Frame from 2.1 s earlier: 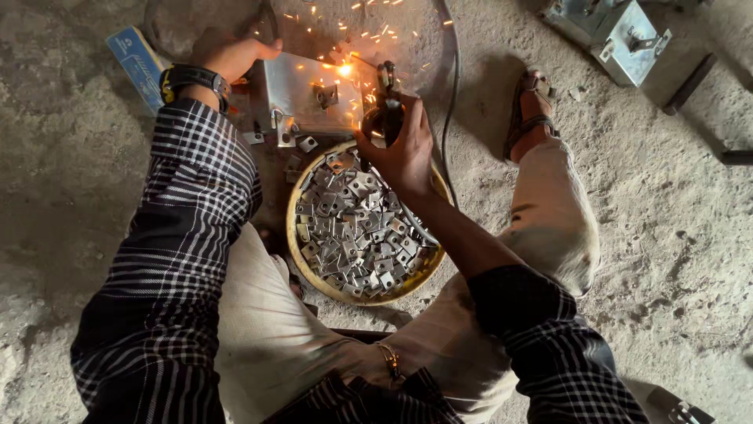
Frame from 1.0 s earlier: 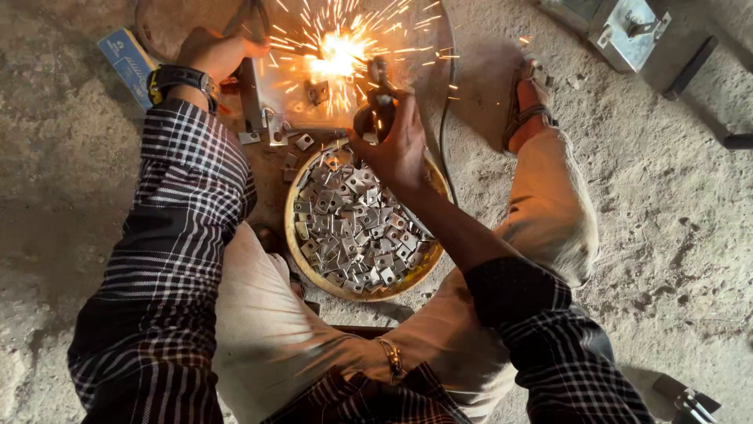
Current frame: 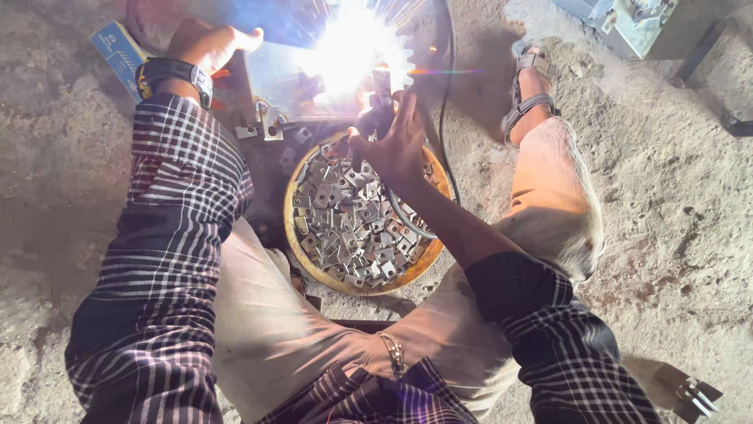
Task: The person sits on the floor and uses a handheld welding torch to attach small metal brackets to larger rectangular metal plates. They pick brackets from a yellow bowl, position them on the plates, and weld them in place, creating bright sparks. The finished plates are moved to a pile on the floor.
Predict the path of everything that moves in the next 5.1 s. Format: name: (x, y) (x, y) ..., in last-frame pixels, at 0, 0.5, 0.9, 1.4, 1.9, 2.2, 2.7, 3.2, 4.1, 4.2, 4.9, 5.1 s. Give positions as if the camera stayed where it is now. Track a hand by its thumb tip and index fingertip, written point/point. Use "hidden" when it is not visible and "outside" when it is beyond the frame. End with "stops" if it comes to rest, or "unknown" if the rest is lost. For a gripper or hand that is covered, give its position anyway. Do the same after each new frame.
black welding electrode holder: (380, 110) (388, 106) (499, 52) (600, 46) (668, 82) (666, 72) (548, 71) (529, 49) (543, 61) (541, 60) (577, 36) (582, 29)
rectangular galvanized metal box plate: (296, 82) (296, 79) (298, 78) (339, 84) outside outside hidden hidden hidden hidden hidden hidden
rectangular galvanized metal box plate: hidden hidden hidden hidden hidden hidden hidden (178, 294) (181, 301) (173, 283) (320, 24) (333, 24)
left hand: (257, 37)/(231, 49) (250, 37)/(231, 41) (245, 33)/(226, 45) (294, 47)/(267, 46) outside outside (133, 234)/(131, 226) (269, 310)/(270, 306) (224, 255)/(212, 246) (216, 251)/(190, 237) (356, 70)/(352, 24) (389, 63)/(391, 39)
right hand: (352, 125)/(390, 98) (368, 109)/(395, 79) (512, 21)/(548, 24) (648, 22)/(645, 56) (738, 62)/(707, 100) (724, 55)/(693, 78) (594, 31)/(560, 49) outside/(522, 1) (570, 15)/(554, 31) (576, 11)/(558, 29) outside/(591, 11) outside/(596, 4)

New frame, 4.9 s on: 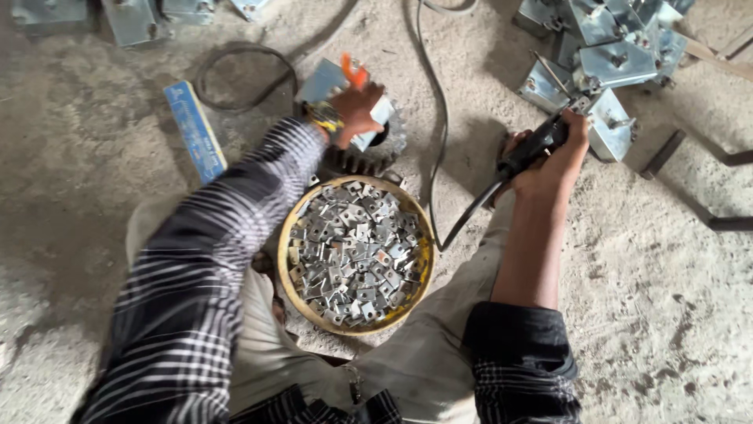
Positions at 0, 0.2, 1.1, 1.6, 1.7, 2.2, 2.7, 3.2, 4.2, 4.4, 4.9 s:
black welding electrode holder: (544, 139) (547, 134) (508, 141) (507, 140) (507, 140) (499, 146) (498, 148) (493, 148) (482, 151) stops
rectangular galvanized metal box plate: (341, 100) (352, 103) (364, 124) stops
left hand: (365, 140)/(369, 105) (396, 140)/(400, 122) (361, 208)/(354, 198) (355, 198)/(349, 196) (352, 194)/(348, 192) (343, 188)/(343, 188) (351, 200)/(327, 185) (345, 201)/(333, 181) (339, 197)/(337, 185) stops
right hand: (573, 110)/(555, 122) (577, 107)/(558, 117) (542, 111)/(519, 122) (538, 110)/(515, 119) (538, 110)/(514, 119) (522, 112)/(507, 127) (527, 113)/(509, 125) (517, 113)/(503, 123) (501, 114)/(490, 126) stops

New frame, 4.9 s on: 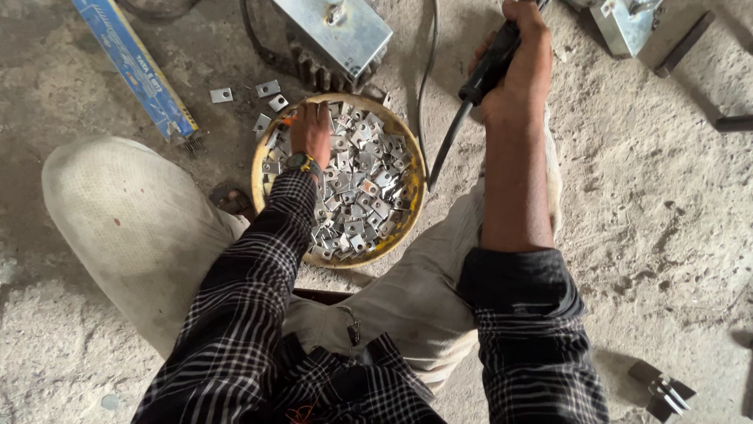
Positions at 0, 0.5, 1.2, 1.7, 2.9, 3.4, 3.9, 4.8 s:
black welding electrode holder: (494, 61) (493, 59) (479, 59) (448, 24) (335, 52) (328, 51) (324, 55) (318, 46)
small metal bracket with hole: hidden hidden hidden (282, 28) (297, 30) (299, 28) hidden hidden
left hand: (322, 122)/(320, 103) (316, 128)/(315, 119) (353, 165)/(348, 150) (292, 38)/(277, 33) (294, 38)/(294, 44) (294, 36)/(294, 44) (295, 49)/(295, 50) (290, 41)/(282, 44)
right hand: (516, 5)/(507, 24) (524, 3)/(510, 18) (500, 3)/(489, 20) (435, 13)/(451, 12) (312, 87)/(357, 34) (302, 91)/(341, 32) (304, 91)/(330, 25) (305, 94)/(323, 25)

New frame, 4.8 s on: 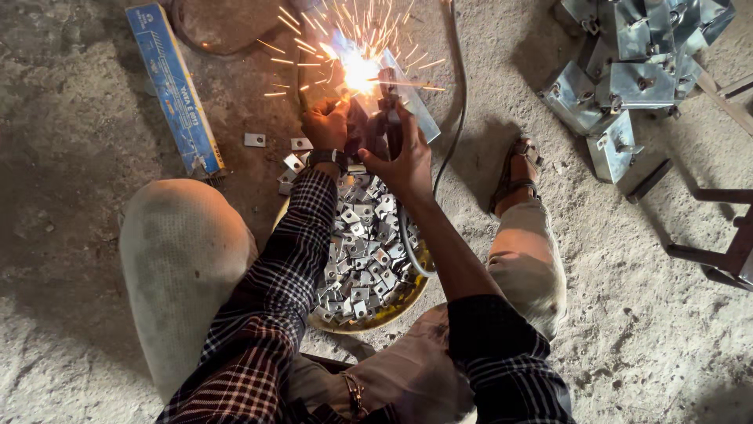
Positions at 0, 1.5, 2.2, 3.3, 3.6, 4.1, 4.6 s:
black welding electrode holder: (388, 118) (518, 136) (481, 121) (397, 135) (397, 135) (394, 143) (402, 134)
rectangular galvanized metal box plate: (394, 97) (385, 103) (363, 83) (335, 100) stops
small metal bracket with hole: hidden (338, 78) (399, 67) (372, 80) (374, 79) hidden hidden
left hand: (344, 99)/(334, 99) (393, 135)/(393, 148) (375, 55)/(350, 47) (317, 48)/(289, 59) (315, 49)/(291, 57) (319, 52)/(288, 61) (315, 50)/(296, 53)
right hand: (362, 152)/(399, 103) (506, 122)/(546, 123) (457, 129)/(491, 123) (366, 165)/(410, 129) (365, 163)/(411, 127) (365, 166)/(399, 130) (369, 155)/(415, 124)

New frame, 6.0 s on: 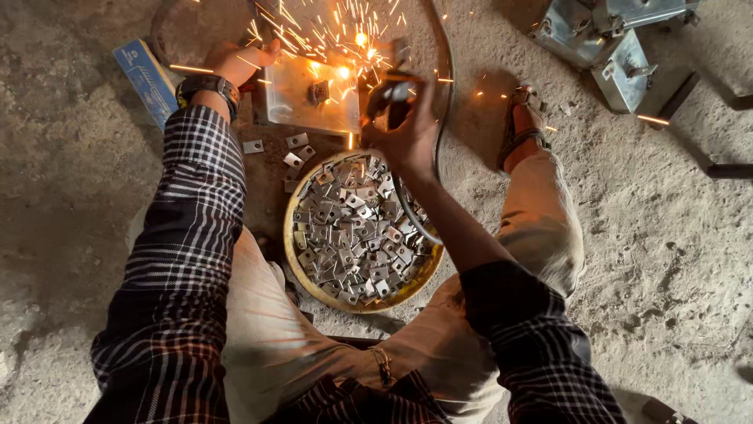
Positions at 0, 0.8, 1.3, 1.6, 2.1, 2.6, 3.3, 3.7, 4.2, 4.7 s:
black welding electrode holder: (394, 100) (547, 61) (554, 60) (519, 72) (503, 87) (491, 91) (449, 69) (400, 99) (390, 112) (386, 114)
rectangular galvanized metal box plate: (312, 93) (361, 111) (374, 87) (372, 75) (369, 95) stops
small metal bracket with hole: hidden (447, 136) (440, 107) (437, 99) (437, 111) (429, 119) stops
left hand: (269, 51)/(257, 59) (373, 92)/(358, 69) (349, 37)/(332, 26) (366, 119)/(364, 133) (368, 140)/(370, 147) (365, 187)/(361, 177) (342, 88)/(337, 86) (358, 106)/(334, 97) (340, 101)/(338, 106) (340, 98)/(338, 105)
right hand: (367, 115)/(408, 77) (532, 48)/(588, 45) (548, 41)/(602, 35) (538, 45)/(585, 35) (536, 49)/(541, 59) (516, 49)/(522, 59) (430, 77)/(480, 50) (381, 116)/(425, 82) (365, 136)/(404, 98) (358, 141)/(397, 101)

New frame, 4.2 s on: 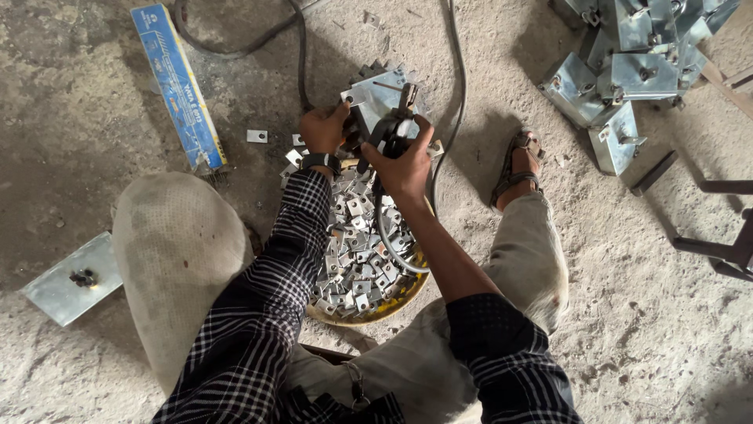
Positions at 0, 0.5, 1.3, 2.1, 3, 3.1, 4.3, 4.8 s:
black welding electrode holder: (397, 130) (392, 130) (387, 130) (384, 141) (406, 122) (417, 117) (471, 121) (389, 134)
rectangular galvanized metal box plate: (388, 108) (388, 108) (388, 108) (388, 108) (388, 108) (388, 108) (363, 108) (314, 106)
small metal bracket with hole: (435, 148) (435, 148) (435, 148) (435, 148) hidden hidden (385, 136) (291, 142)
small metal bracket with hole: (351, 98) (351, 96) (352, 96) hidden (345, 97) (345, 95) hidden (350, 81)
left hand: (346, 104)/(342, 109) (346, 102)/(341, 108) (346, 102)/(341, 109) (337, 116)/(335, 114) (342, 100)/(342, 105) (343, 101)/(342, 106) (354, 103)/(336, 87) (287, 56)/(256, 64)
right hand: (366, 147)/(413, 119) (358, 150)/(405, 121) (356, 151)/(402, 121) (359, 152)/(398, 122) (369, 137)/(419, 110) (381, 132)/(433, 111) (448, 120)/(499, 119) (363, 155)/(407, 127)

